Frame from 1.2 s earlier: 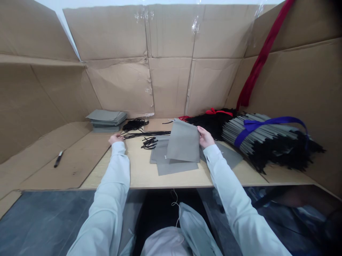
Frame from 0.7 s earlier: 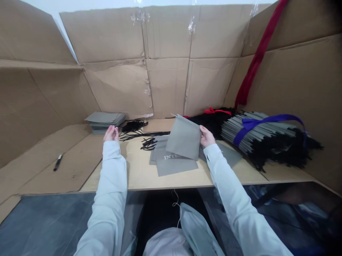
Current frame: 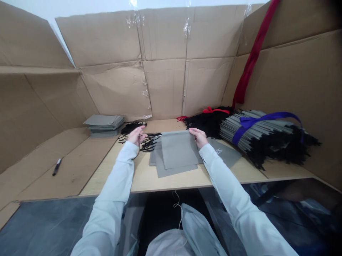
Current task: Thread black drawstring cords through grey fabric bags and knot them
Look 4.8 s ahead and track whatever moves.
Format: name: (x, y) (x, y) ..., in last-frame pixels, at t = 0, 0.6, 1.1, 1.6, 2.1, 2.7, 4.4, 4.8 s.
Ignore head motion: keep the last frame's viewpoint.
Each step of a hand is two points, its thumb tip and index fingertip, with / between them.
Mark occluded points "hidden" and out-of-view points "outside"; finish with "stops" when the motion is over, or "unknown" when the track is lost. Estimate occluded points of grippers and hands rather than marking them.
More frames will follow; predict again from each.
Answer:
grey INTEX fabric bag: (179, 149) (180, 149) (180, 148) (178, 150) (178, 152) (178, 152) (162, 149) (159, 148)
black drawstring cord: (143, 144) (134, 149) (134, 150) (135, 150) (135, 149) (135, 149) (143, 145) (158, 135)
long metal threading needle: (175, 132) (176, 132) (176, 132) (174, 134) (174, 135) (176, 134) (193, 131) (198, 131)
left hand: (140, 127)/(143, 127) (158, 138)/(158, 137) (159, 139)/(160, 139) (155, 138)/(156, 137) (157, 137)/(159, 139) (158, 137)/(159, 139) (150, 141)/(146, 138) (147, 142)/(143, 139)
right hand: (190, 131)/(190, 129) (191, 131)/(191, 129) (190, 131)/(190, 129) (188, 132)/(188, 130) (188, 131)/(192, 126) (194, 128)/(193, 132) (218, 124)/(213, 128) (221, 127)/(217, 129)

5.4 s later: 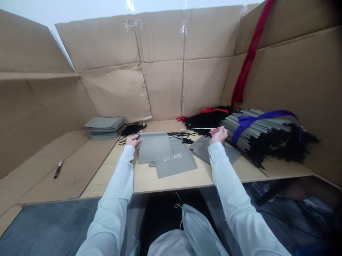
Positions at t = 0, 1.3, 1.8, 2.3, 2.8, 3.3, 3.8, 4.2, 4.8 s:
grey INTEX fabric bag: (156, 147) (168, 143) (166, 147) stops
black drawstring cord: (170, 134) (173, 152) (170, 154) (170, 154) (169, 155) (168, 153) (170, 157) (171, 160) (171, 160)
long metal threading needle: (206, 129) (205, 130) (204, 130) (203, 131) (203, 131) (202, 131) (195, 131) (193, 133) (191, 133)
left hand: (143, 140)/(139, 138) (158, 150)/(152, 151) (150, 149)/(144, 150) unknown
right hand: (225, 126)/(219, 129) (221, 127)/(217, 129) (219, 127)/(215, 129) (218, 128)/(214, 129) (217, 129)/(213, 130) (216, 129)/(213, 130) (214, 128)/(210, 130) (210, 128)/(207, 130) (207, 128)/(205, 130)

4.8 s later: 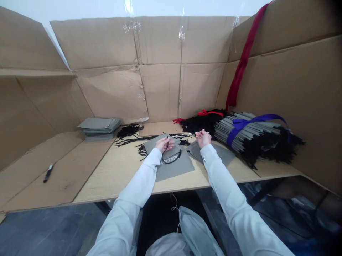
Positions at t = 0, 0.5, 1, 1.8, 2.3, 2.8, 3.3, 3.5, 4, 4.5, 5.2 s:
grey INTEX fabric bag: (163, 150) (163, 150) (163, 150) (163, 150) (163, 150) (163, 150) (163, 150) (162, 148) (162, 150) (154, 157) (154, 159)
black drawstring cord: (168, 162) (168, 163) (170, 163) (169, 161) (169, 158) (169, 157) (173, 156) (185, 149) (188, 156) (183, 156) (176, 156)
long metal threading needle: (188, 134) (188, 134) (187, 135) (187, 135) (185, 134) (184, 139) (188, 141) (209, 134) (209, 138) (201, 142) (192, 147)
left hand: (170, 139)/(172, 139) (169, 139)/(171, 138) (167, 144)/(166, 134) (171, 142)/(170, 137) (167, 135)/(169, 134) (164, 133)/(166, 131) (167, 134)/(167, 129) (175, 144)/(179, 139) (172, 144)/(172, 145) (160, 145)/(162, 144) (163, 145)/(160, 145)
right hand: (203, 130)/(202, 132) (203, 129)/(201, 131) (202, 129)/(200, 132) (202, 129)/(201, 132) (198, 131)/(198, 132) (170, 137)/(168, 137) (169, 137)/(171, 141) (182, 129)/(184, 131) (184, 137)/(185, 139) unknown

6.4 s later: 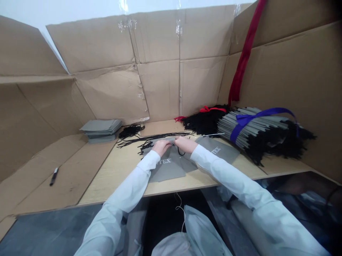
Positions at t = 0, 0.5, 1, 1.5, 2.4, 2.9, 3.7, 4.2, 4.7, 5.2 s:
grey INTEX fabric bag: (166, 162) (174, 157) (172, 157) (173, 161) (179, 160) (181, 162) (180, 151) (179, 152) (179, 150) (180, 149)
black drawstring cord: (181, 154) (181, 135) (182, 141) (173, 150) (156, 166) (157, 168) (153, 148) (154, 147) (155, 144) (157, 143)
long metal threading needle: (202, 137) (201, 130) (196, 128) (179, 132) (177, 136) (176, 137) (171, 136) (172, 136) (171, 134) (173, 132)
left hand: (171, 145)/(172, 145) (178, 137)/(178, 137) (173, 137)/(173, 136) (172, 138)/(171, 138) (169, 150)/(173, 141) (171, 151)/(174, 143) (156, 137)/(156, 137) (160, 140)/(159, 140) (158, 135)/(157, 136) (161, 136)/(159, 133)
right hand: (178, 144)/(177, 145) (182, 136)/(182, 134) (212, 121)/(211, 122) (182, 128)/(183, 127) (180, 130)/(181, 132) (179, 133)/(180, 134) (185, 132)/(186, 130) stops

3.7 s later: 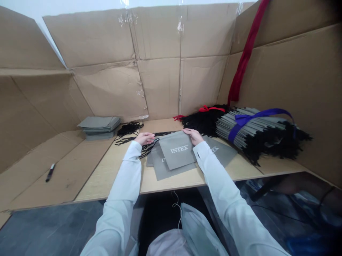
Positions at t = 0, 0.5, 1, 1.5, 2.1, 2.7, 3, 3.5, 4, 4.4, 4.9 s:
black drawstring cord: (151, 146) (152, 145) (153, 142) (155, 142) (158, 144) (156, 149) stops
left hand: (155, 135)/(154, 135) (158, 138)/(157, 138) (157, 134)/(156, 135) (159, 134)/(158, 132) (154, 131)/(156, 129) (152, 132)/(152, 130) (150, 131)/(149, 129) (151, 136)/(149, 132) (153, 136)/(151, 133) (150, 135)/(149, 132) (147, 135)/(145, 132)

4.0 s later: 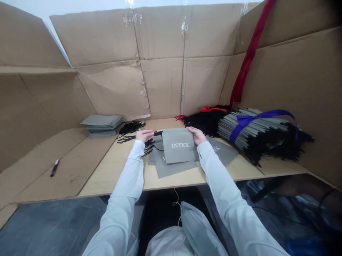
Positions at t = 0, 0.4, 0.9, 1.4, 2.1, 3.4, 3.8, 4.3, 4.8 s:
left hand: (155, 134)/(153, 132) (152, 134)/(151, 131) (148, 134)/(147, 131) (151, 141)/(146, 141) (162, 135)/(161, 135) (161, 134)/(158, 132) (159, 133)/(157, 133) (160, 132)/(159, 135) (160, 133)/(159, 135)

